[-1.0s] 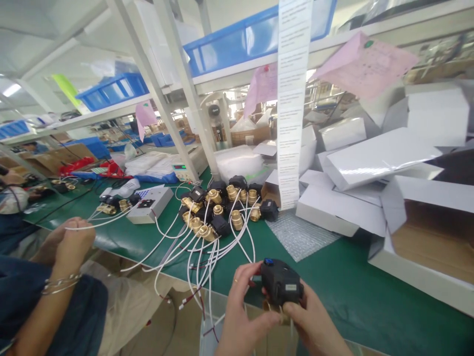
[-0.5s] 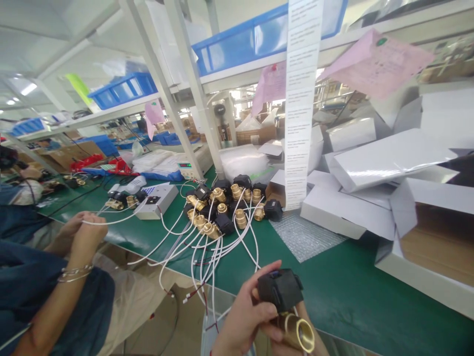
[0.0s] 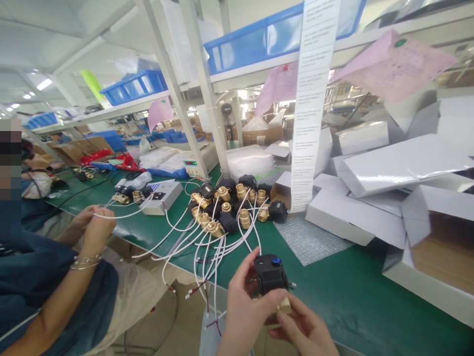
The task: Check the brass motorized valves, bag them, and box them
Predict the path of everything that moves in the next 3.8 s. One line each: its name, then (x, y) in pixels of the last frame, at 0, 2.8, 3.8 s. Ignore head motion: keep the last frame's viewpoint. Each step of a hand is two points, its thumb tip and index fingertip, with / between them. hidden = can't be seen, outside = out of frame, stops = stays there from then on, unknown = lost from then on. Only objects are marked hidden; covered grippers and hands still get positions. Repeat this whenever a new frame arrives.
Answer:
brass valve with black actuator: (271, 282) (240, 280) (245, 278)
left hand: (277, 292)/(259, 251) (240, 268)/(232, 261) (238, 266)/(230, 261)

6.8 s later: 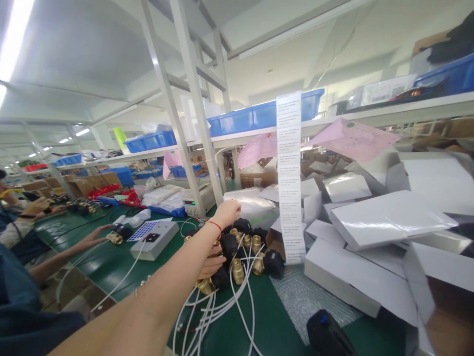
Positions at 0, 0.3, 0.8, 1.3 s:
clear bubble wrap bag: hidden hidden (253, 206) (271, 296)
left hand: (244, 213)/(241, 210) (243, 212)/(239, 210) (245, 217)/(243, 219) outside

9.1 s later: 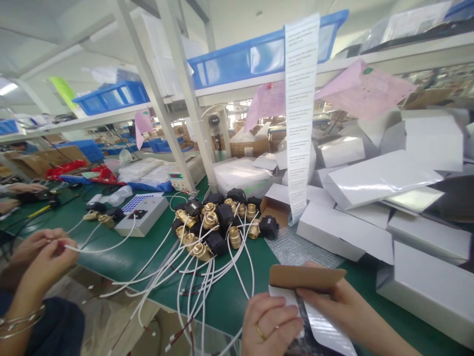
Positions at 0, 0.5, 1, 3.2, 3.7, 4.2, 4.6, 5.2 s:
white cardboard box: (307, 311) (302, 327) (311, 328) outside hidden hidden hidden hidden
brass valve with black actuator: (219, 218) (219, 218) (219, 218) (219, 218) (219, 218) (219, 218) (215, 235) (258, 305)
left hand: outside/(305, 320) outside/(286, 311) outside/(314, 322) unknown
right hand: (301, 287)/(294, 283) outside/(296, 327) outside/(298, 329) outside (361, 311)/(350, 286) (252, 245)/(250, 220) (219, 245)/(215, 228) (260, 318)/(248, 291)

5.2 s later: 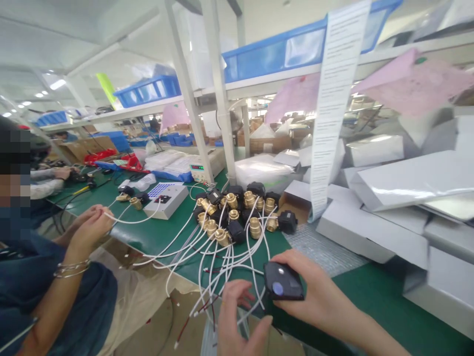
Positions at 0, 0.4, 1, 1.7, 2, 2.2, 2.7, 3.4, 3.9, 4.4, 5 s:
brass valve with black actuator: (282, 282) (317, 292) (300, 309) (298, 301) (301, 290) (314, 308) (295, 309) (310, 318) (294, 298) (290, 285) (284, 284)
left hand: (265, 317)/(253, 293) (302, 317)/(284, 281) (307, 317)/(299, 279) (284, 279)/(293, 271) (297, 313)/(285, 264) (293, 311)/(290, 276) (306, 324)/(284, 269) (294, 325)/(299, 278) (301, 321)/(281, 269) (283, 271)/(273, 258) (285, 288)/(272, 257)
right hand: (283, 295)/(271, 270) (313, 304)/(304, 276) (304, 323)/(296, 277) (290, 315)/(293, 277) (303, 300)/(299, 276) unknown

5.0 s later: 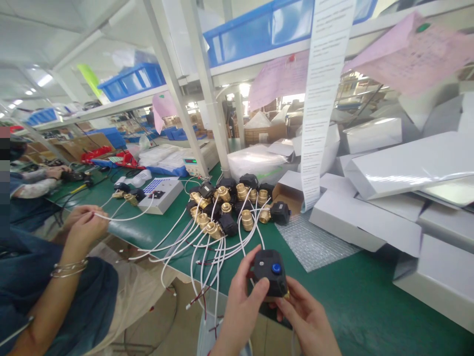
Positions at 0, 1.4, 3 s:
brass valve with black actuator: (270, 275) (240, 302) (249, 282)
left hand: (269, 279)/(260, 248) (222, 277)/(235, 274) (240, 267)/(239, 265)
right hand: (278, 293)/(274, 276) (278, 308)/(266, 309) (287, 316)/(264, 313)

